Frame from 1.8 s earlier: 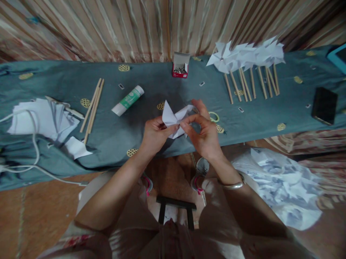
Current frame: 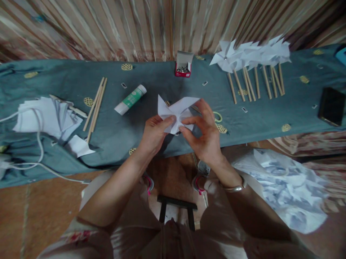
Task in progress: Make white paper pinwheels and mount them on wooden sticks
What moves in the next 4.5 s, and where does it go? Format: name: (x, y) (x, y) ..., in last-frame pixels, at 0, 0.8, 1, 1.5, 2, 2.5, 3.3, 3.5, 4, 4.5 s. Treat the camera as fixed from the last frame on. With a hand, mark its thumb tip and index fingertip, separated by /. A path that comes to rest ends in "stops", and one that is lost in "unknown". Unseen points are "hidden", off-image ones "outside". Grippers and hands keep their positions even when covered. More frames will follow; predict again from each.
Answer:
white paper pinwheel: (178, 115) (179, 118) (179, 118) (179, 118) (177, 118) (162, 109) (166, 107) (165, 107) (167, 106) (168, 107)
left hand: (179, 117)/(178, 117) (181, 121)/(180, 117) (181, 122)/(180, 119) (183, 123)/(179, 119) (179, 120)/(177, 117) (167, 112)/(162, 109) (172, 111)/(164, 109) stops
right hand: (181, 128)/(181, 125) (185, 124)/(183, 124) (184, 124)/(183, 123) (184, 124)/(182, 124) (187, 122)/(187, 122) (190, 127)/(189, 125) (188, 126)/(184, 126) (183, 126)/(181, 129) (187, 128)/(181, 130) (191, 130)/(187, 131)

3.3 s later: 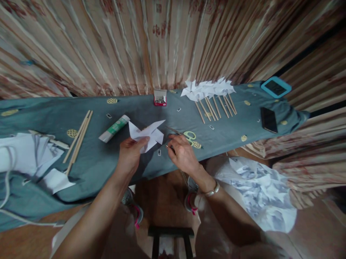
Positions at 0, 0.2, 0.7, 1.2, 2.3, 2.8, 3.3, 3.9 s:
white paper pinwheel: (147, 135) (146, 134) (148, 133) (149, 134) (152, 136) (151, 136) (154, 137) (154, 137)
left hand: (152, 137)/(146, 135) (152, 137)/(147, 134) (152, 137)/(147, 136) (152, 137)/(148, 135) (154, 139)/(152, 136) stops
right hand: (169, 147)/(166, 147) (165, 148)/(164, 150) (169, 149)/(164, 151) (173, 150)/(169, 151) (168, 153)/(164, 155) (172, 154)/(167, 155) stops

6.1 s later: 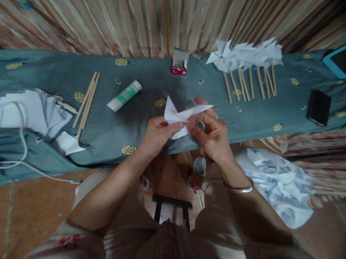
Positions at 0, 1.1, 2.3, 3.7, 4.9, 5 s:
right hand: (188, 125)/(187, 126) (187, 124)/(186, 127) (181, 124)/(192, 103) (183, 123)/(192, 105) stops

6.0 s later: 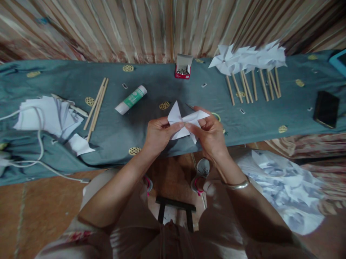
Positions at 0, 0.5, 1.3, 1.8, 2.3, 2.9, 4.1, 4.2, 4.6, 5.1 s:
wooden stick: (101, 104) (101, 104) (101, 104) (101, 104) (101, 104) (101, 104) (100, 100) (101, 100) (100, 104) (87, 85)
left hand: (188, 124)/(182, 126) (190, 124)/(183, 125) (187, 125)/(182, 123) (188, 126)/(182, 123) (187, 125)/(181, 123) (183, 122)/(177, 122) (99, 110)/(98, 108) (99, 110)/(98, 108) (99, 109)/(99, 109) (89, 92)/(90, 97)
right hand: (186, 125)/(194, 110) (184, 126)/(194, 110) (185, 126)/(191, 112) (183, 125)/(191, 115) (183, 125)/(187, 116) (178, 124)/(182, 114) (180, 120)/(183, 112) stops

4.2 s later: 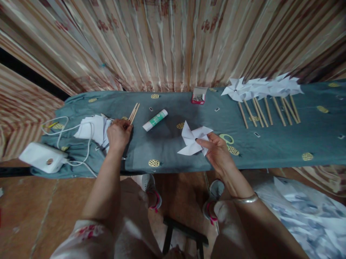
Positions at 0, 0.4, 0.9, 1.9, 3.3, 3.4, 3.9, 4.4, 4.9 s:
white paper pinwheel: (195, 140) (194, 139) (197, 139) (191, 169) (185, 162) stops
wooden stick: (133, 119) (132, 122) (130, 109) (184, 174) (185, 178) (185, 179) (184, 180) (184, 182) (184, 182)
left hand: (131, 126)/(130, 124) (132, 125)/(131, 125) (130, 115)/(129, 118) (184, 184)/(183, 186) (183, 182)/(186, 182) (183, 183)/(186, 181) (183, 182)/(186, 181) (183, 184)/(187, 184) (183, 184)/(187, 184)
right hand: (196, 140)/(199, 132) (195, 140)/(198, 132) (197, 139)/(200, 132) (194, 172)/(195, 163) (193, 164)/(186, 159) (193, 165)/(187, 159) (193, 161)/(187, 158) stops

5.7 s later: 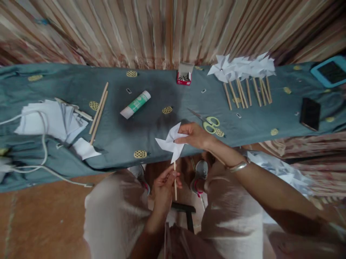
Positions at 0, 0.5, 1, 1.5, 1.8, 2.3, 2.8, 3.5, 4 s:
white paper pinwheel: (174, 142) (173, 140) (173, 140) (172, 140) (172, 140) (172, 140) (176, 137) (197, 101) (198, 92)
wooden stick: (175, 173) (178, 174) (179, 174) (180, 174) (180, 172) (180, 172) (181, 174) (195, 136) (193, 127)
metal thumbtack: (174, 141) hidden hidden hidden hidden hidden (176, 137) (198, 101) (198, 92)
left hand: (177, 171)/(176, 166) (184, 175)/(182, 168) (186, 176)/(183, 169) (186, 176)/(183, 168) (186, 175)/(183, 167) (187, 175)/(183, 167) (188, 175)/(184, 167) (203, 134)/(200, 134) (201, 126)/(195, 125)
right hand: (175, 142)/(173, 140) (174, 141)/(175, 140) (174, 141)/(175, 139) (175, 140)/(176, 139) (174, 142)/(174, 139) (173, 141)/(175, 139) (173, 134)/(177, 133) (217, 91)/(212, 101) (218, 89)/(213, 98)

